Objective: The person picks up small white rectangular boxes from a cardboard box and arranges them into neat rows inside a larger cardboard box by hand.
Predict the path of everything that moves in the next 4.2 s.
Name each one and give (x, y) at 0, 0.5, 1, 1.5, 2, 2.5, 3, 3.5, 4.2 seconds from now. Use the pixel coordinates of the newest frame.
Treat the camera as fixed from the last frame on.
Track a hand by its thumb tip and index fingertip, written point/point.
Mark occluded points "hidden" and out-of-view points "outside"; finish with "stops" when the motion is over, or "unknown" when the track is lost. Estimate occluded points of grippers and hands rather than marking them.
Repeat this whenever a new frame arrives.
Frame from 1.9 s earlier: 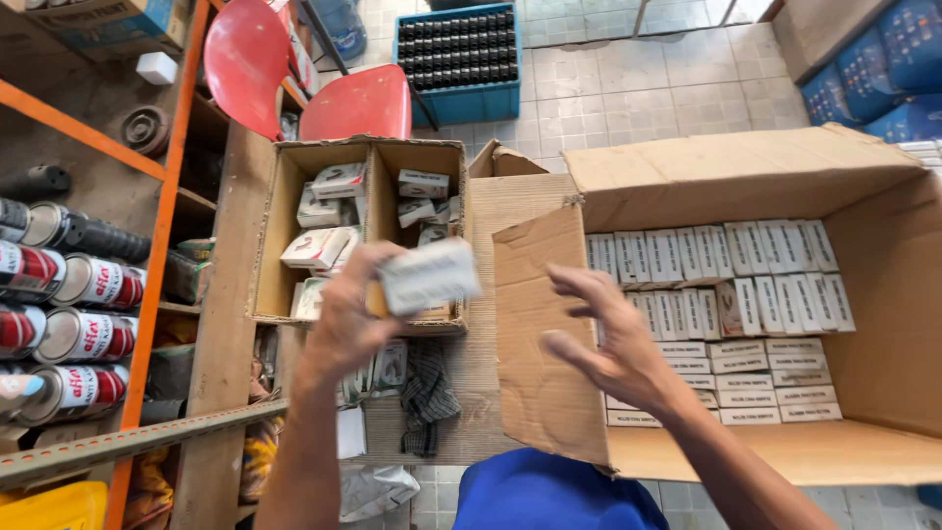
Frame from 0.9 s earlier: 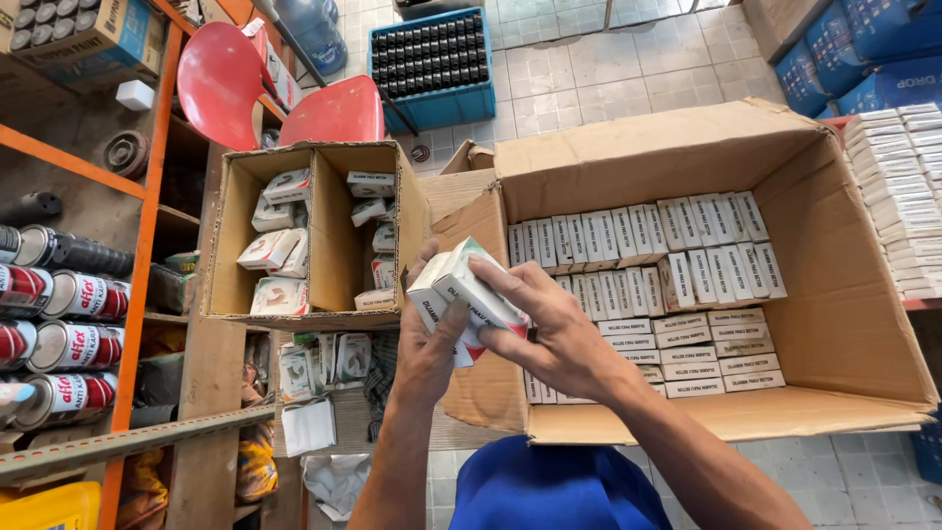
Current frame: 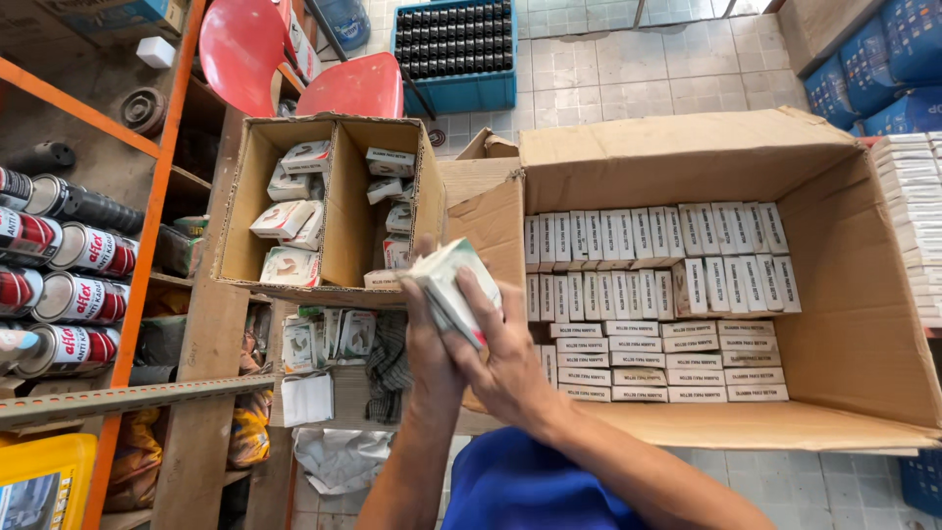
small white box: (442, 299) (427, 268) (498, 270) (567, 248) (652, 278) (661, 294) (651, 289) (648, 284) (660, 287)
small white box: (465, 287) (518, 236) (536, 261) (611, 251) (694, 284) (690, 296) (677, 290) stops
left hand: (404, 291)/(426, 247) (379, 266)/(397, 225) (539, 290)/(497, 228) (589, 230)/(587, 205) (710, 294)/(652, 241) (706, 298)/(640, 291) (681, 281)/(648, 282) (677, 292)/(645, 295) (668, 292)/(650, 295)
right hand: (446, 346)/(464, 277) (477, 308)/(486, 247) (526, 324)/(545, 258) (597, 325)/(645, 249) (650, 343)/(706, 233) (670, 399)/(678, 397) (654, 363)/(659, 374) (668, 354)/(661, 355) (654, 360)/(664, 355)

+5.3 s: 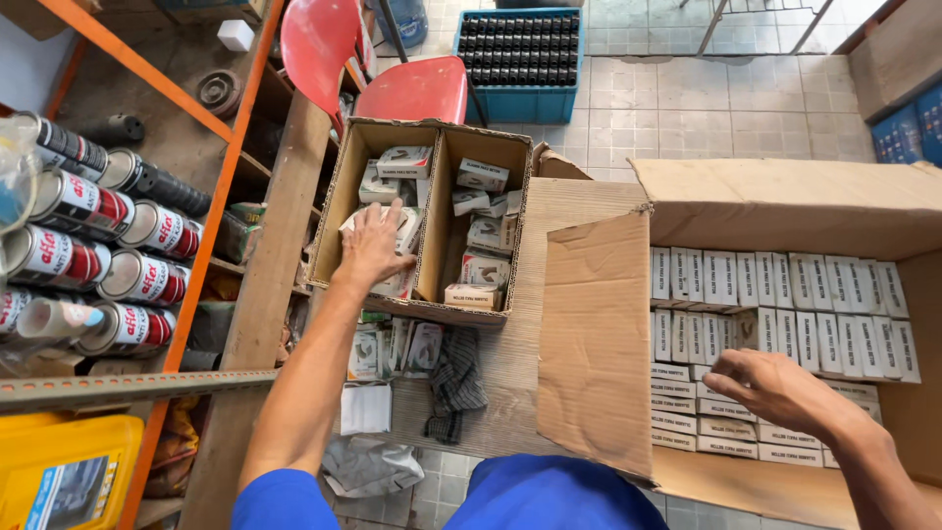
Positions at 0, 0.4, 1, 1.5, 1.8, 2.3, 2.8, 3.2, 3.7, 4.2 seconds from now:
small white box: (364, 224) (380, 198) (529, 317) (547, 323) (540, 346) (697, 377) (740, 381) (693, 353) (743, 405) (712, 441)
small white box: (402, 231) (391, 209) (562, 330) (585, 319) (686, 340) (725, 367) (766, 377) (820, 417) (764, 431) (734, 447)
left hand: (419, 267)/(401, 204) (378, 236)/(366, 182) (558, 376)/(520, 324) (494, 319)/(530, 291) (490, 357)/(513, 309) (681, 379)/(676, 315) (725, 380)/(716, 322) (704, 355)/(698, 305) (795, 478)/(780, 363) (762, 488)/(718, 370)
right hand: (707, 386)/(717, 399) (654, 380)/(658, 365) (561, 323)/(552, 266) (584, 359)/(609, 300) (701, 379)/(729, 316) (810, 386)/(733, 308) (879, 405)/(780, 320) (852, 451)/(799, 397) (784, 418)/(763, 343) (745, 476)/(743, 422)

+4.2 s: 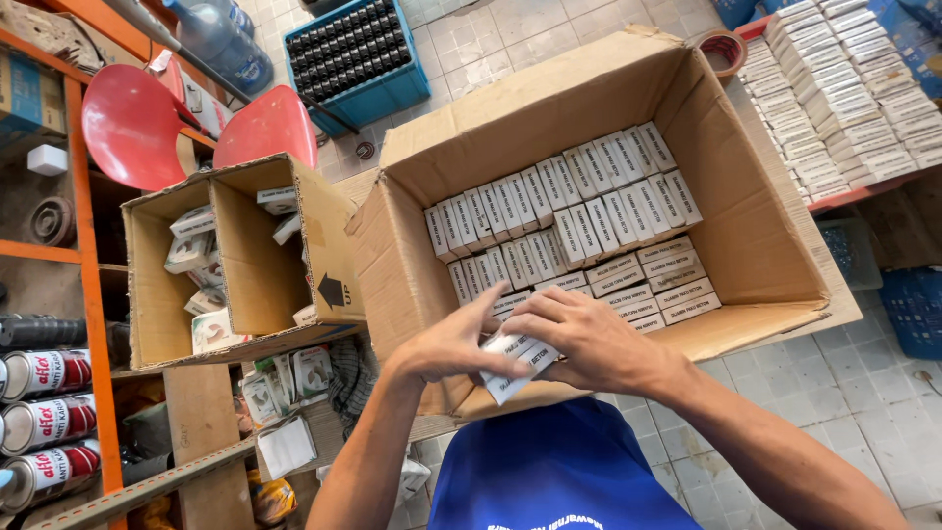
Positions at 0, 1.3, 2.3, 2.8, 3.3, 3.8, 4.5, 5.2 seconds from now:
small white box: (505, 362) (543, 248) stops
small white box: (527, 359) (558, 243) stops
left hand: (528, 389)/(512, 294) (546, 255)/(554, 274) (565, 257)/(542, 273) (556, 248)/(505, 225) (565, 248)/(507, 222) (292, 227)/(308, 250) (182, 212)/(205, 252) (166, 293)/(132, 295)
right hand: (533, 382)/(507, 338) (553, 290)/(536, 230) (556, 297)/(542, 215) (561, 294)/(556, 211) (564, 294)/(552, 208) (571, 260)/(577, 252) (509, 321)/(515, 304) (339, 325)/(324, 291)

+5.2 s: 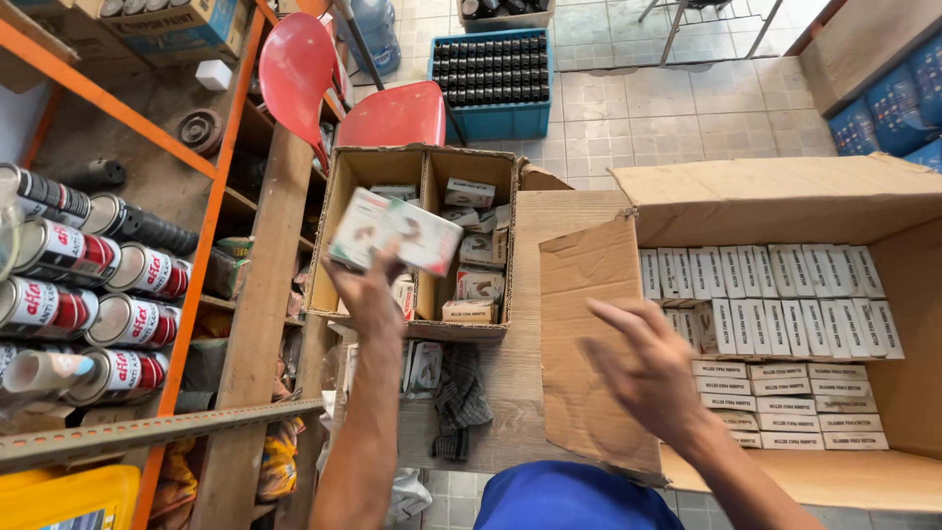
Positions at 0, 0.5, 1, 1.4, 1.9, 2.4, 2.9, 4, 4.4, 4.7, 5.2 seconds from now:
small white box: (368, 233) (521, 341) (647, 357) (660, 349) (745, 404) (836, 325) (685, 346) (646, 315) (690, 341) (657, 318) (744, 384)
small white box: (419, 238) (565, 344) (678, 362) (736, 397) (780, 409) (860, 313) (882, 337) (922, 331) (785, 324) (888, 332) (787, 388)
left hand: (393, 254)/(341, 242) (520, 392)/(488, 324) (653, 413)/(626, 333) (649, 401)/(640, 325) (760, 466)/(743, 369) (703, 356)/(647, 296) (647, 329)/(668, 287) (607, 303)/(615, 268) (650, 333)/(668, 290) (616, 314)/(623, 269) (782, 395)/(768, 340)
right hand: (586, 349)/(593, 311) (559, 407)/(587, 307) (700, 386)/(676, 310) (775, 426)/(729, 358) (811, 410)/(739, 329) (798, 342)/(898, 328) (884, 375)/(924, 311) (771, 389)/(787, 335) (805, 393)/(808, 342) (877, 402)/(922, 347) (733, 444)/(818, 349)

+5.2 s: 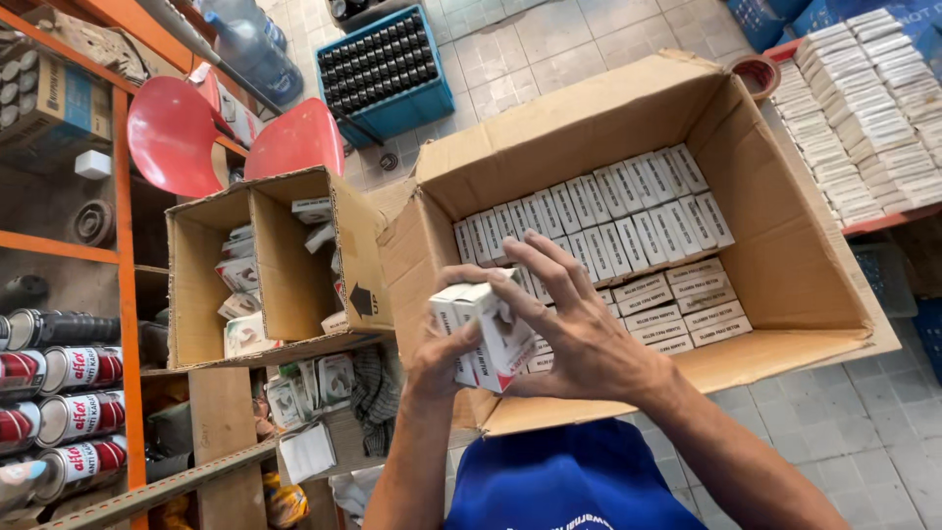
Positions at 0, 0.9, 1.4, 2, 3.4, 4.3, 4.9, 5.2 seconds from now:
small white box: (459, 336) (453, 309) (486, 326) (509, 349) (531, 276) (539, 264) (520, 279) (520, 279)
small white box: (500, 327) (613, 288) (518, 320) (538, 348) (547, 275) (553, 267) (534, 273) (534, 273)
left hand: (478, 338)/(482, 287) (402, 284)/(445, 254) (448, 282)/(512, 263) (555, 369)/(515, 294) (548, 273)/(530, 279) (563, 259)/(519, 240) (563, 266)/(520, 242) (521, 234)/(505, 227)
right hand: (494, 387)/(495, 287) (495, 377)/(492, 285) (494, 407)/(501, 293) (528, 408)/(514, 322) (557, 334)/(561, 339) (559, 347)/(571, 343) (554, 357)/(561, 345) (562, 344)/(567, 336)

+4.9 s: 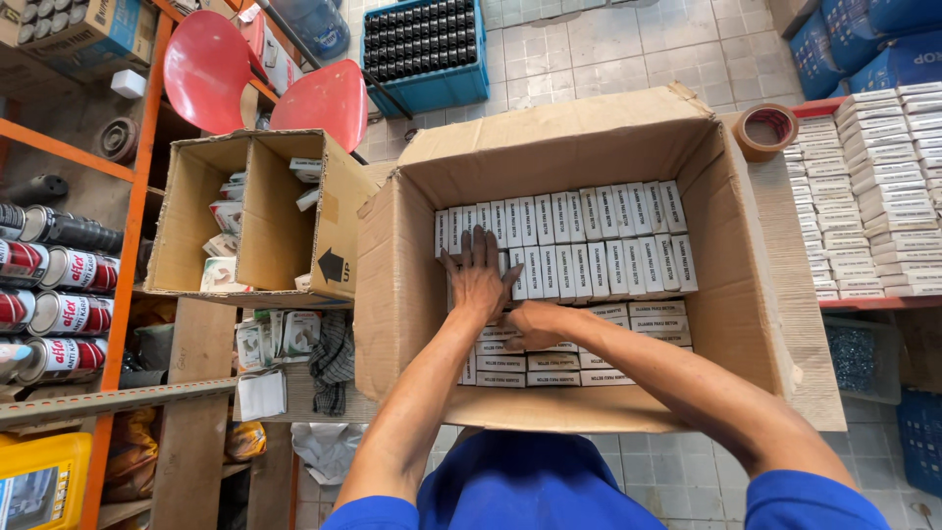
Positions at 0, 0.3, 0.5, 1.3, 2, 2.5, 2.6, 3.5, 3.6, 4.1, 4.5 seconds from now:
small white box: hidden hidden hidden (235, 203) (271, 257) (492, 273) (375, 274) (430, 299) (441, 320) (449, 271) (460, 272)
left hand: (527, 271)/(494, 239) (490, 231)/(480, 221) (412, 206)/(410, 226) (234, 218)/(249, 205) (186, 259)/(276, 281) (241, 273)/(263, 204) (286, 308)/(359, 210) (426, 277)/(455, 247) (462, 322)/(482, 298) (455, 278)/(446, 281) (467, 272)/(441, 282)
right hand: (498, 355)/(510, 346) (509, 345)/(518, 339) (476, 334)/(481, 334) (436, 313)/(441, 298) (261, 302)/(264, 232) (476, 316)/(533, 282) (388, 310)/(428, 258) (422, 352)/(422, 265) (440, 368)/(436, 281) (495, 288)/(489, 262) (494, 307)/(479, 297)

